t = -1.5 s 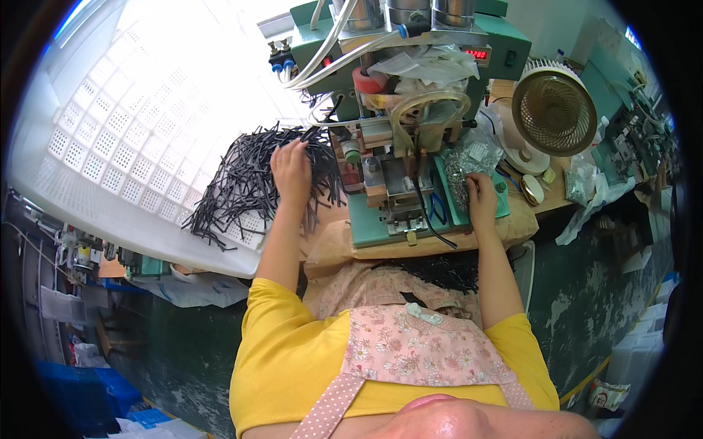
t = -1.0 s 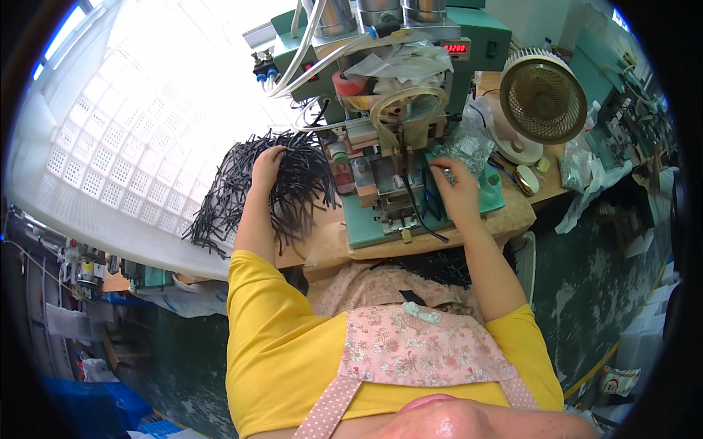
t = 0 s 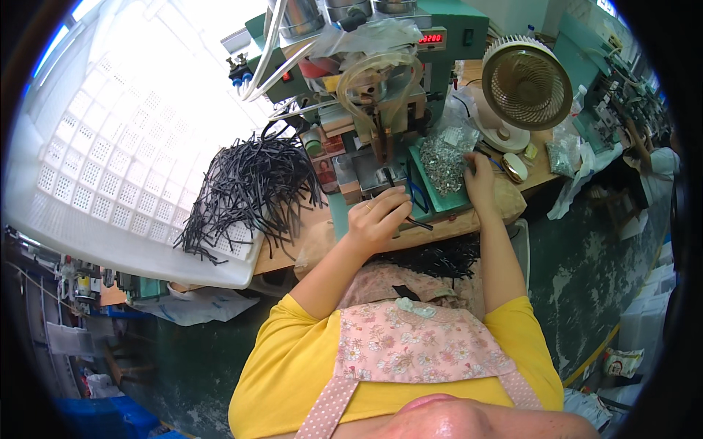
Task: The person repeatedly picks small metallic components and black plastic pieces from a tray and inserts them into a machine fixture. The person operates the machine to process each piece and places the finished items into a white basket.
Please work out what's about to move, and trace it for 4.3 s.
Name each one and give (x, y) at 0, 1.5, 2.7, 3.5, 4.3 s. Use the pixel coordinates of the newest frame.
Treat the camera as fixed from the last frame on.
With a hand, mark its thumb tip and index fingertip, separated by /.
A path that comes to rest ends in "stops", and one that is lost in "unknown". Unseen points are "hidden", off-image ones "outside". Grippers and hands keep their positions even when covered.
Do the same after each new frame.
left hand: (406, 212)/(408, 204) (288, 177)/(283, 176) (404, 206)/(408, 195) (321, 177)/(327, 156) (251, 177)/(247, 180)
right hand: (462, 163)/(463, 154) (436, 167)/(436, 161) (452, 174)/(451, 166) (450, 168)/(448, 162) (396, 168)/(400, 158)

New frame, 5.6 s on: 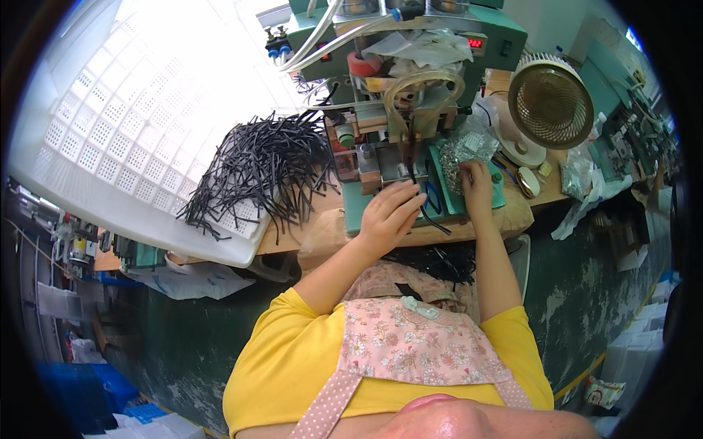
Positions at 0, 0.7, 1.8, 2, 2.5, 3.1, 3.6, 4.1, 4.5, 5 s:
black cord piece: hidden hidden hidden (332, 136) (422, 210) (421, 207) (421, 207) (421, 207) hidden hidden
black cord piece: hidden hidden hidden hidden hidden hidden hidden hidden (311, 155) (330, 135)
left hand: (409, 207)/(414, 195) (311, 179)/(308, 180) (370, 167)/(377, 158) (351, 146)/(359, 137) (415, 201)/(424, 192) (389, 200)/(391, 187) (331, 161)/(323, 157) (307, 169)/(301, 169) (309, 155)/(317, 147) (347, 139)/(356, 134)
right hand: (462, 174)/(462, 166) (459, 173)/(463, 171) (409, 164)/(419, 159) (407, 163)/(417, 158) (475, 170)/(480, 162) (462, 174)/(463, 168) (460, 172)/(463, 169) (450, 167)/(451, 161) (410, 162)/(418, 157) (407, 162)/(416, 157)

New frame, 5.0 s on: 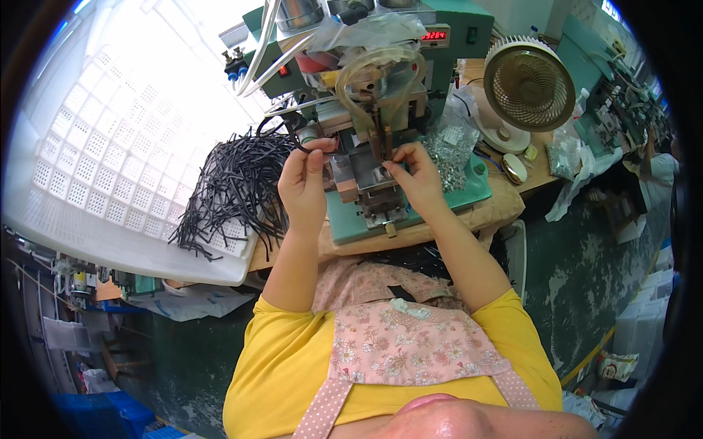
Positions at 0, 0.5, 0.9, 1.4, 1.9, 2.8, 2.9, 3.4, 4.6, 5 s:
black cord piece: (303, 148) (402, 215) (407, 213) (412, 207) (412, 207) hidden hidden hidden hidden hidden
black cord piece: hidden hidden hidden hidden hidden (367, 222) (400, 227) (404, 213) stops
left hand: (317, 151)/(327, 145) (398, 207)/(404, 195) (400, 208)/(406, 197) (320, 182)/(328, 162) (270, 185)/(269, 176) (350, 202)/(355, 191) (386, 210)/(395, 199) (397, 205)/(404, 193) (278, 186)/(265, 180) (276, 200)/(269, 204)
right hand: (384, 166)/(393, 159) (467, 158)/(471, 151) (466, 186)/(467, 181) (447, 164)/(447, 156) (443, 166)/(445, 163) (393, 163)/(400, 155) (406, 160)/(413, 152) (448, 190)/(446, 182) (442, 170)/(444, 167) (403, 166)/(404, 157)

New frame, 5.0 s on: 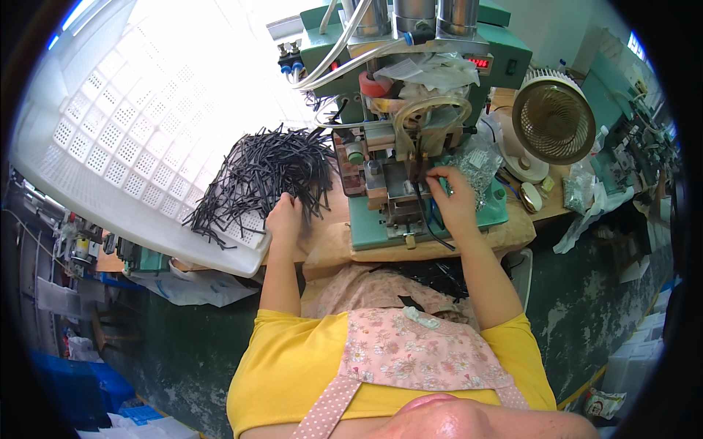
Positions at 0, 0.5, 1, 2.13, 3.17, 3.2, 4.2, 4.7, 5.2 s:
black cord piece: hidden (396, 227) (423, 228) (439, 220) hidden hidden hidden hidden hidden
left hand: (298, 198)/(290, 201) (387, 209)/(391, 198) (424, 223)/(430, 213) (322, 163)/(321, 148) (406, 214)/(414, 204) (415, 216)/(422, 207) (294, 243)/(299, 227) (301, 216)/(301, 210) (304, 175)/(301, 175)
right hand: (430, 182)/(432, 173) (426, 180)/(436, 172) (489, 202)/(489, 193) (467, 188)/(466, 183) (437, 177)/(443, 168) (446, 176)/(452, 168) (466, 189)/(469, 182) (466, 189)/(469, 186) (432, 181)/(436, 174)

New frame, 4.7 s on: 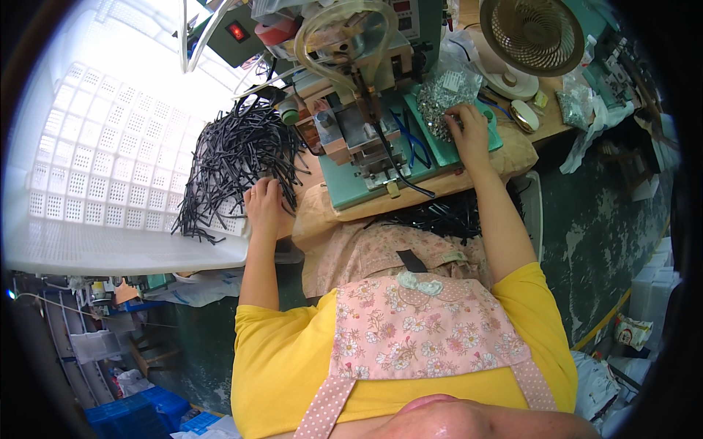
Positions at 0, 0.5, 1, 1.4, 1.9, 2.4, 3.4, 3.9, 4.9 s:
black cord piece: hidden hidden (401, 177) (405, 170) (403, 163) (414, 160) hidden hidden hidden
black cord piece: hidden hidden hidden hidden hidden hidden (260, 145) (291, 127) (404, 174)
left hand: (279, 189)/(277, 183) (262, 148)/(260, 150) (381, 140)/(404, 148) (384, 134)/(405, 138) (369, 148)/(388, 152) (308, 138)/(310, 114) (256, 142)/(236, 135) (313, 123)/(320, 118) (398, 163)/(404, 150)
right hand: (447, 118)/(451, 114) (401, 118)/(404, 108) (395, 113)/(402, 100) (466, 115)/(466, 105) (438, 123)/(437, 116) (452, 115)/(449, 109) (402, 108)/(402, 100) (379, 120)/(389, 112) (481, 127)/(481, 120)

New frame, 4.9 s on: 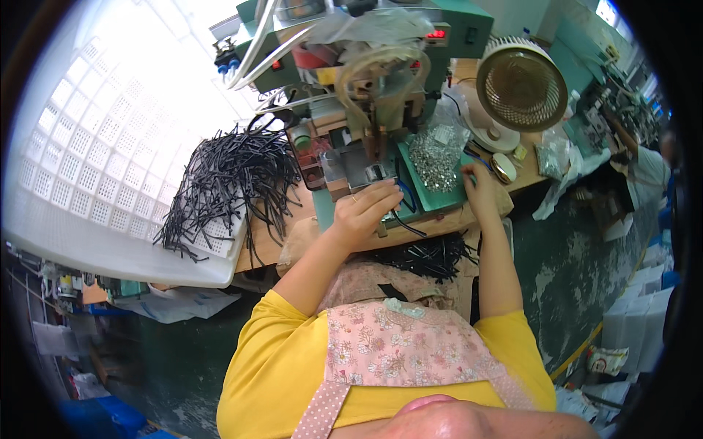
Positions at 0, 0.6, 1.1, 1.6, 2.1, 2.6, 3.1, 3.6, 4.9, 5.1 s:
black cord piece: hidden hidden hidden hidden (268, 175) (398, 213) (401, 206) (401, 206) hidden hidden
left hand: (391, 205)/(399, 194) (319, 200)/(326, 182) (293, 185)/(286, 165) (255, 218)/(249, 218) (284, 179)/(280, 165) (390, 207)/(396, 196) (341, 197)/(340, 185) (273, 176)/(263, 162) (394, 211)/(400, 199) (396, 211)/(400, 199)
right hand: (464, 177)/(464, 170) (444, 167)/(444, 161) (441, 163)/(438, 159) (408, 163)/(408, 155) (384, 163)/(392, 155) (450, 167)/(452, 157) (434, 171)/(434, 165) (440, 168)/(439, 161) (433, 154)/(440, 147) (445, 166)/(448, 156)

